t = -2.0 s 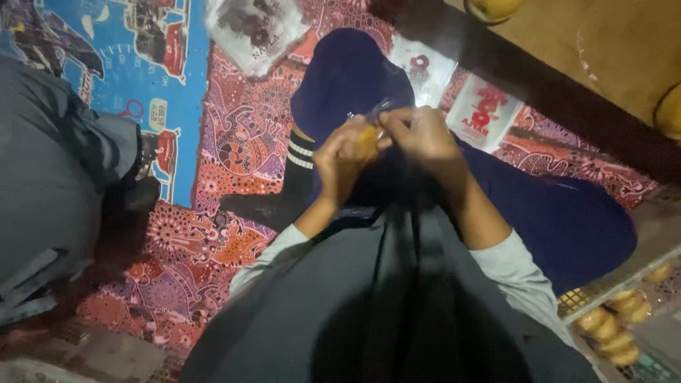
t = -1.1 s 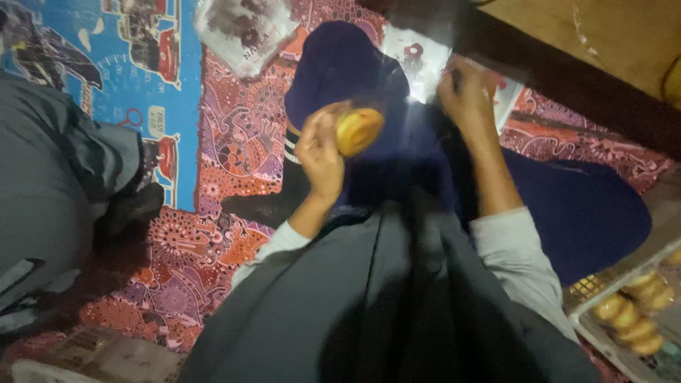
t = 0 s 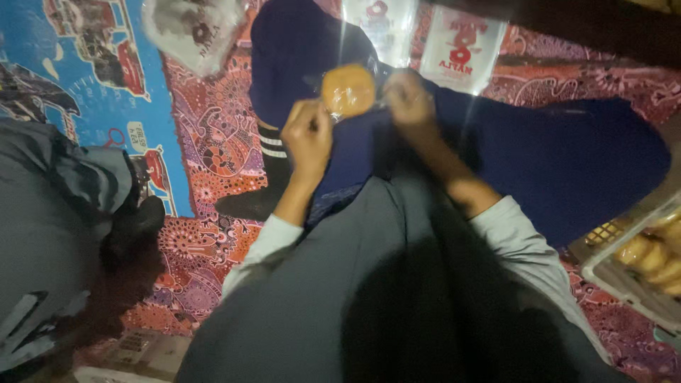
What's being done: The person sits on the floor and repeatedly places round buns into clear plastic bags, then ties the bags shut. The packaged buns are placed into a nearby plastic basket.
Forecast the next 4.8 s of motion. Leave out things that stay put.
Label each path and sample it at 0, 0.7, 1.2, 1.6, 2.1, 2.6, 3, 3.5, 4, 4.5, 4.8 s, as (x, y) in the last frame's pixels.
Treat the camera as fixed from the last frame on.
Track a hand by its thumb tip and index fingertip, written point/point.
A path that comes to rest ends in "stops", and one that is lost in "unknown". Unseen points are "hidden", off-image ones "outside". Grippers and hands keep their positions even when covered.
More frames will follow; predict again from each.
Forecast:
bun in clear bag with red logo: (348, 90) (550, 65) (539, 57) stops
round golden bun: outside outside outside outside outside outside outside (481, 1) (425, 0) (299, 129) (296, 121)
clear printed plastic bag: hidden (384, 24) (374, 22) (394, 11) (415, 19) (475, 8) outside outside (438, 1) (295, 116) (284, 104)
left hand: (328, 110)/(329, 112) (388, 35)/(367, 27) (377, 21)/(377, 4) (395, 14)/outside (394, 32)/(397, 28) (427, 55)/(427, 28) outside outside (434, 92)/(435, 76) (290, 108)/(294, 104) (304, 103)/(308, 93)
right hand: (391, 89)/(389, 88) (478, 52)/(515, 24) (434, 59)/(448, 25) (416, 21)/(415, 15) (424, 33)/(422, 29) (437, 52)/(460, 17) outside (451, 52)/outside (417, 40)/outside (328, 114)/(327, 111) (309, 113)/(300, 94)

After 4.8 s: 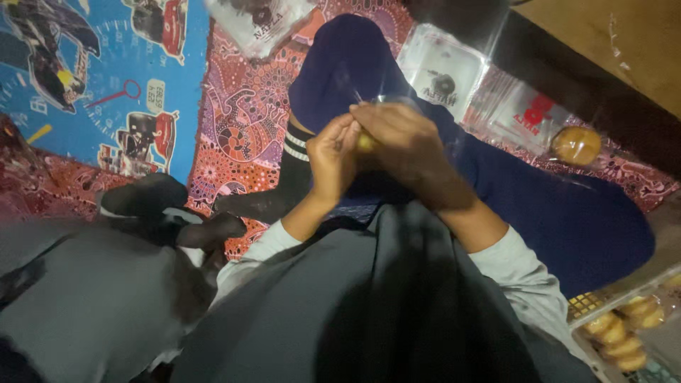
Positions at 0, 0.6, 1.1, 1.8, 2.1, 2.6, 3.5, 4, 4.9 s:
round golden bun: (367, 140) (365, 149) (394, 103) (616, 120) (642, 136) stops
round golden bun: outside outside outside outside outside outside outside (592, 79) (639, 134)
clear printed plastic bag: (372, 122) (367, 147) (399, 103) (616, 118) (643, 137) stops
clear printed plastic bag: hidden hidden hidden (441, 65) (449, 68) (502, 84) (554, 39) (544, 36) (506, 47)
left hand: (354, 118)/(359, 109) (321, 124)/(330, 109) (334, 126)/(333, 139) (452, 48)/(461, 25) (452, 75)/(460, 63) (476, 66)/(476, 38) (525, 14)/(543, 7) (506, 30)/(540, 26) (485, 21)/(505, 23)
right hand: (367, 132)/(364, 110) (384, 138)/(373, 120) (422, 104)/(419, 116) (620, 119)/(619, 120) (555, 99)/(582, 89) (524, 95)/(534, 81) (664, 108)/outside (530, 110)/(589, 75) (595, 157)/(647, 133)

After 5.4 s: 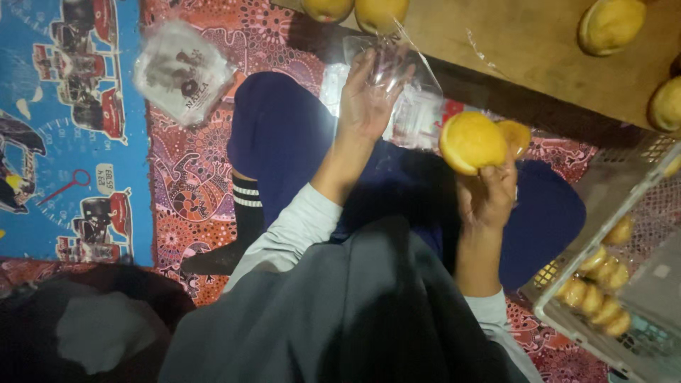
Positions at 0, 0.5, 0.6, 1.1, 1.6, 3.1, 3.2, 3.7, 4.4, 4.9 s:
round golden bun: (473, 143) (422, 105) (414, 102) (426, 122) (494, 38) (509, 38) (515, 42) (401, 66) (289, 184) (297, 181)
clear printed plastic bag: (392, 68) (404, 76) (401, 72) (408, 73) (384, 80) (394, 73) (389, 71) (402, 63) (297, 168) (303, 170)
left hand: (369, 57)/(373, 53) (395, 78)/(396, 67) (384, 73)/(385, 66) (371, 74)/(374, 67) (342, 71)/(352, 61) (344, 43)/(368, 44) (331, 43)/(359, 41) (392, 97)/(376, 57) (270, 146)/(280, 138) (271, 159)/(282, 152)
right hand: (480, 166)/(487, 128) (449, 119)/(422, 97) (446, 116)/(425, 97) (428, 144)/(449, 115) (480, 63)/(528, 28) (495, 51)/(537, 36) (499, 62)/(530, 49) (391, 88)/(426, 50) (292, 171)/(298, 168) (334, 111)/(332, 101)

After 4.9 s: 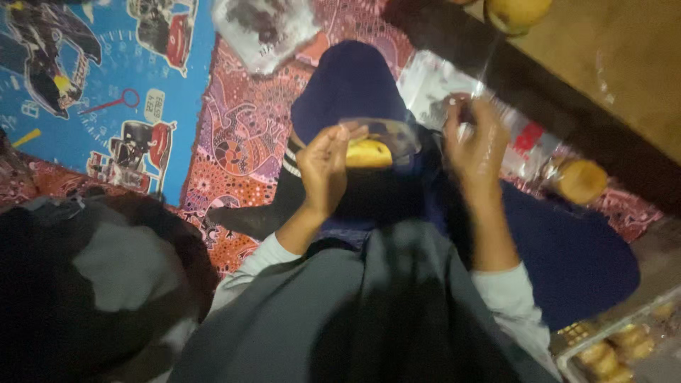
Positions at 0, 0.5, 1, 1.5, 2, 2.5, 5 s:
round golden bun: (367, 153) (377, 145) (359, 141) (367, 101) (380, 132) (591, 162) hidden
clear printed plastic bag: (378, 144) (381, 135) (361, 133) (370, 102) (382, 133) (589, 159) hidden
left hand: (349, 124)/(361, 120) (354, 132)/(364, 124) (303, 117)/(336, 114) (329, 118)/(331, 131) (353, 132)/(350, 146) (524, 144)/(524, 117) (425, 68)/(428, 53)
right hand: (435, 89)/(438, 78) (439, 100)/(439, 79) (385, 145)/(378, 127) (420, 107)/(423, 115) (425, 158)/(436, 143) (589, 167)/(589, 158) unknown

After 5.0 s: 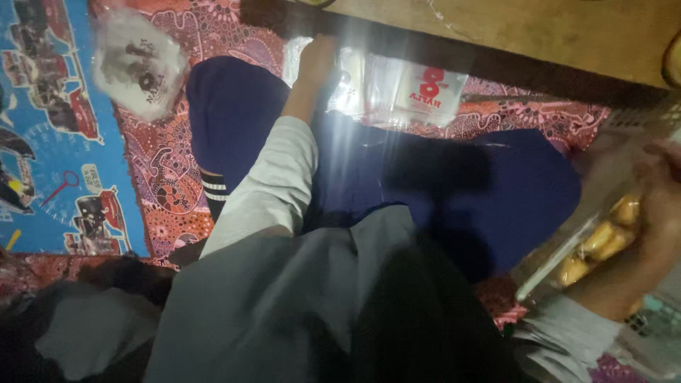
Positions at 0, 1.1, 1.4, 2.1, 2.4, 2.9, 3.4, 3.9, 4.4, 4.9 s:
round golden bun: hidden outside outside outside outside outside outside outside (366, 36) (273, 86)
clear printed plastic bag: (330, 72) (338, 82) (355, 76) (366, 72) (370, 78) (421, 62) (444, 41) (394, 14) (369, 18) (274, 85)
left hand: (337, 63)/(333, 48) (347, 74)/(347, 53) (355, 73)/(353, 60) (359, 67)/(354, 51) (366, 55)/(367, 44) (406, 88)/(417, 73) (422, 63)/(427, 11) outside (338, 9)/outside (309, 117)/(306, 102)

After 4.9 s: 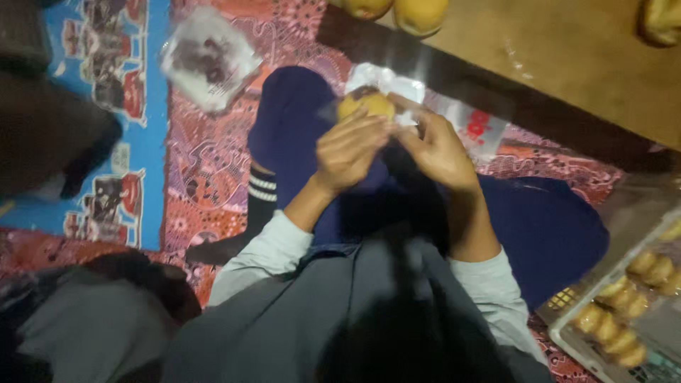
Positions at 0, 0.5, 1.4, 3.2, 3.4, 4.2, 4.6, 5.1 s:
round golden bun: (366, 109) (311, 166) (321, 151) (528, 178) stops
round golden bun: (662, 21) (662, 21) (662, 21) (662, 21) (662, 21) (508, 94) (464, 62) (487, 60)
clear printed plastic bag: (370, 109) (302, 157) (318, 147) (530, 177) stops
clear printed plastic bag: hidden hidden hidden (454, 128) (464, 113) (415, 49) (459, 47) (478, 37)
left hand: (384, 142)/(386, 129) (305, 132)/(313, 125) (280, 125)/(311, 122) (441, 101)/(442, 82) (459, 123)/(463, 99) (383, 32)/(405, 20) (438, 56)/(461, 42) (456, 123)/(467, 102)
right hand: (392, 132)/(393, 102) (328, 141)/(330, 135) (353, 144)/(343, 133) (459, 135)/(461, 118) (490, 137)/(489, 114) (478, 114)/(518, 74) (451, 94)/(490, 55) (471, 95)/(518, 53)

